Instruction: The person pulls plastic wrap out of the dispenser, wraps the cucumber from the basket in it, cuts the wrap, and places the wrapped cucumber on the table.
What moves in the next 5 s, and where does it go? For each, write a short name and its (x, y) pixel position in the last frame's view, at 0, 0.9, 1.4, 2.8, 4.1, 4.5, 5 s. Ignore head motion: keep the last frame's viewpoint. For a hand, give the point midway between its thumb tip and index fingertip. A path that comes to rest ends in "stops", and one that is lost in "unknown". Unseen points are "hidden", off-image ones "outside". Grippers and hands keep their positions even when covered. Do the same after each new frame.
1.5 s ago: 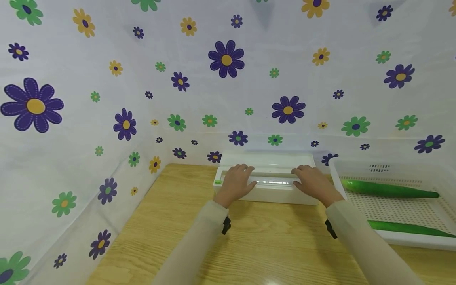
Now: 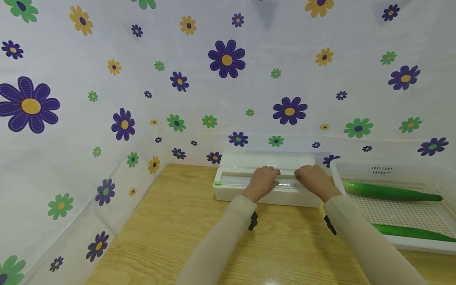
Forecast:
clear plastic wrap: (284, 183) (270, 182) (267, 180) (269, 177) (270, 172) (270, 169) (270, 166)
left hand: (269, 176) (235, 177) (228, 176) (224, 167) (222, 159) (221, 157) (221, 153)
right hand: (285, 177) (287, 178) (290, 178) (296, 170) (302, 161) (302, 157) (304, 152)

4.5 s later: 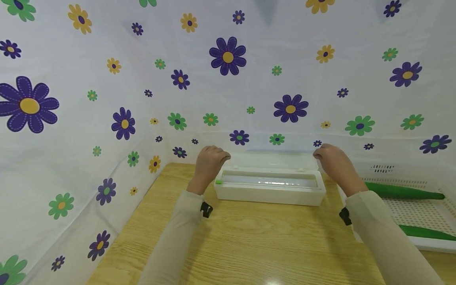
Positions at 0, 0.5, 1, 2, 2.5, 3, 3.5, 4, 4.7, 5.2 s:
clear plastic wrap: (271, 167) (272, 164) (272, 162) (273, 158) (273, 160) (274, 165) (274, 185) (274, 206) (272, 221) (272, 224)
left hand: (222, 155) (222, 151) (220, 147) (218, 142) (216, 146) (213, 155) (212, 191) (212, 227) (213, 249) (214, 253)
right hand: (303, 155) (306, 150) (307, 146) (313, 140) (316, 142) (321, 149) (321, 181) (321, 224) (314, 258) (307, 264)

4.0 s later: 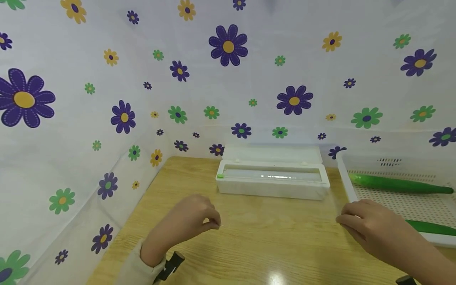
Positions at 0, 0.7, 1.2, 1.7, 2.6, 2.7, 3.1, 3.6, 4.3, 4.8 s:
clear plastic wrap: (276, 202) (274, 217) stops
left hand: (213, 223) (215, 243) (216, 247) (219, 245) (248, 245) (253, 246) (257, 246) stops
right hand: (324, 221) (315, 253) (309, 259) (312, 267) (310, 254) (309, 255) (311, 256) (360, 173) (367, 184) (366, 185)

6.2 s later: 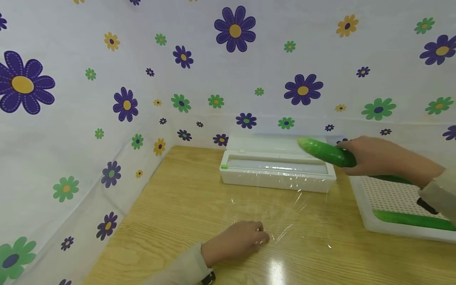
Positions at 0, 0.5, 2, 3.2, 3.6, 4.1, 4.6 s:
clear plastic wrap: (278, 211) (277, 211) (275, 195) stops
green cucumber: (353, 160) (292, 187) (263, 217) (266, 217) stops
left hand: (254, 236) (227, 228) (215, 226) (222, 205) stops
right hand: (325, 161) (275, 188) (248, 216) (249, 209) (260, 216) (277, 230) (282, 222)

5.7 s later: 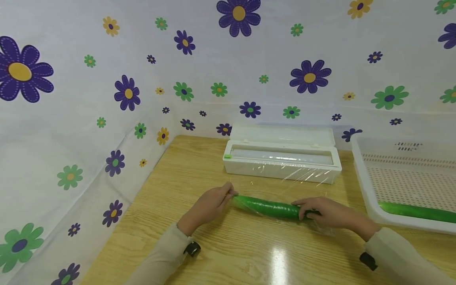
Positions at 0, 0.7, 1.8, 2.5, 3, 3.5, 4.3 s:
right hand: (293, 214) (293, 225) (297, 227) (295, 207) (297, 198) stops

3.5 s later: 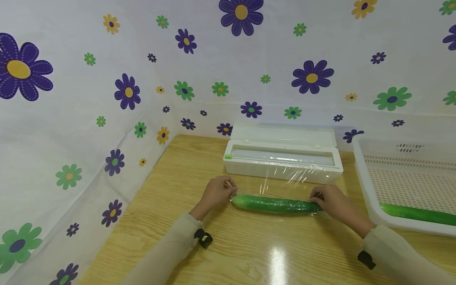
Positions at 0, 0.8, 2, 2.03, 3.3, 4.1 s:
left hand: (229, 186) (225, 185) (269, 199) (269, 199) (272, 195) (272, 196)
right hand: (298, 197) (298, 196) (297, 193) (297, 193) (310, 198) (303, 199)

